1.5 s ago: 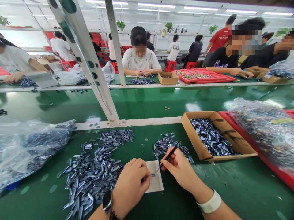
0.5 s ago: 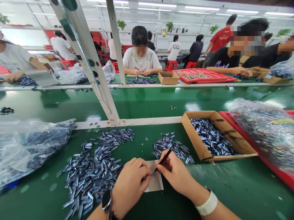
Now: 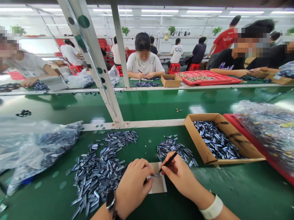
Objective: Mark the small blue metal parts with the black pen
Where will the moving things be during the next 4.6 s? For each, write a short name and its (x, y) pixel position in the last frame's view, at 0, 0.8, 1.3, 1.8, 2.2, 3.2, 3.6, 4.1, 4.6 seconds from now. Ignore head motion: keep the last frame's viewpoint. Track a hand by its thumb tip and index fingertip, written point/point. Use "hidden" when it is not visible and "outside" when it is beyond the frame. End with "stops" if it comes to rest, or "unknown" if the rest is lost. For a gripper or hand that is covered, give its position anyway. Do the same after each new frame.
black pen-like tweezers: (168, 162) (180, 152) (171, 160) (170, 161) (169, 163) stops
left hand: (146, 177)/(152, 177) (120, 161)/(125, 160) (148, 180)/(155, 180) (148, 180)/(152, 185) (150, 182)/(154, 187) (150, 182)/(154, 186) (150, 182)/(154, 187) (150, 182)/(154, 186) (147, 181)/(151, 180)
right hand: (162, 165)/(165, 163) (172, 155)/(175, 152) (165, 166)/(168, 161) (164, 166)/(167, 162) (164, 167)/(167, 163) (161, 171)/(163, 167) (161, 172)/(163, 167) (161, 172)/(163, 168) (162, 167)/(165, 165)

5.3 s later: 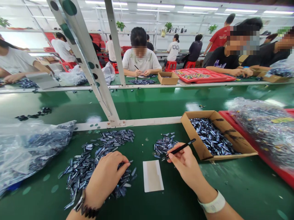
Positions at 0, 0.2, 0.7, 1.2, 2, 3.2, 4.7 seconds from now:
black pen-like tweezers: (179, 150) (166, 160) (167, 161) (168, 158) (167, 160) (164, 162) (186, 145)
small blue metal part: (130, 162) (148, 173) (152, 178) (154, 179) (155, 179) (155, 180) hidden
left hand: (127, 163)/(129, 167) (142, 172)/(145, 175) (146, 179)/(149, 183) (146, 180)/(150, 184) (146, 181)/(151, 184) (147, 181)/(152, 185) (127, 162)/(130, 160)
right hand: (169, 153)/(173, 149) (162, 165)/(164, 159) (162, 166)/(164, 163) (162, 166)/(164, 163) (162, 165)/(164, 162) (158, 169)/(161, 165) (174, 148)/(178, 147)

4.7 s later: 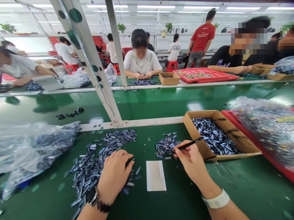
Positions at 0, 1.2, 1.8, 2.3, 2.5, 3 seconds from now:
black pen-like tweezers: (188, 145) (177, 152) (170, 161) (169, 160) (169, 160) (168, 162)
small blue metal part: hidden hidden (152, 176) (159, 180) stops
left hand: (130, 161)/(133, 160) (131, 164)/(139, 165) (146, 179)/(150, 179) (152, 180)/(155, 185) (152, 182)/(155, 186) (151, 182)/(155, 186)
right hand: (176, 148)/(180, 146) (169, 157)/(171, 155) (165, 168)/(167, 164) (164, 167)/(166, 164) (163, 167)/(167, 164) (160, 168)/(166, 165)

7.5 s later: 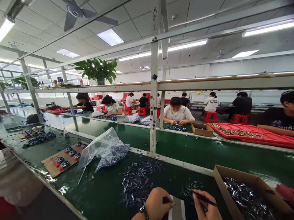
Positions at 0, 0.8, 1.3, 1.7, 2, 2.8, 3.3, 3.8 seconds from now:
black pen-like tweezers: (204, 199) (197, 203) (198, 203) (195, 201) (195, 201) (195, 198) (192, 196) (192, 199)
small blue metal part: (173, 204) (178, 208) (179, 210) (181, 211) (180, 209) (180, 210) stops
left hand: (172, 205)/(173, 205) (172, 207)/(177, 211) (172, 208)/(177, 212) (173, 208)/(179, 213) stops
right hand: (192, 194)/(194, 192) (191, 204)/(192, 204) (190, 203)/(192, 205) (189, 200)/(192, 201) (189, 201)/(193, 202) (188, 196)/(193, 200) (186, 193)/(189, 198) (186, 197)/(189, 200)

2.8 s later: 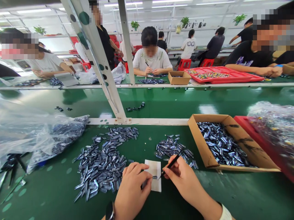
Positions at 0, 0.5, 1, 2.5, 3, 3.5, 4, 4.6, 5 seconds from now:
small blue metal part: (154, 177) (155, 179) (155, 179) hidden hidden (153, 183) (154, 182) (156, 180) (157, 182)
left hand: (146, 179)/(152, 182) (145, 179)/(153, 182) (145, 179)/(153, 182) (145, 175)/(151, 170) unknown

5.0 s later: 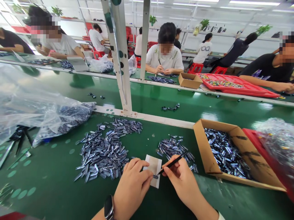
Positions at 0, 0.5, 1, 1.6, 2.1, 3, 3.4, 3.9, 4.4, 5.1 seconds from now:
black pen-like tweezers: (171, 164) (171, 165) (172, 166) (188, 159) (172, 166) (173, 163) (172, 165) (171, 165) (171, 165) (175, 167)
small blue metal part: hidden hidden hidden (135, 158) (154, 174) (155, 176) (155, 177) (156, 177) (156, 177) (160, 177)
left hand: (147, 175)/(153, 179) (146, 175)/(153, 180) (146, 177)/(156, 180) (130, 157)/(133, 160) (149, 176)/(153, 176) (149, 175)/(152, 182) (149, 176)/(153, 181) (149, 175)/(154, 180) (145, 176)/(154, 180) (147, 180)/(159, 180)
right hand: (164, 165)/(168, 164) (164, 165)/(167, 164) (165, 167)/(168, 167) (179, 159)/(182, 157) (165, 168)/(166, 168) (168, 163)/(170, 165) (165, 166)/(168, 165) (164, 166)/(167, 167) (164, 167)/(166, 167) (169, 167)/(169, 166)

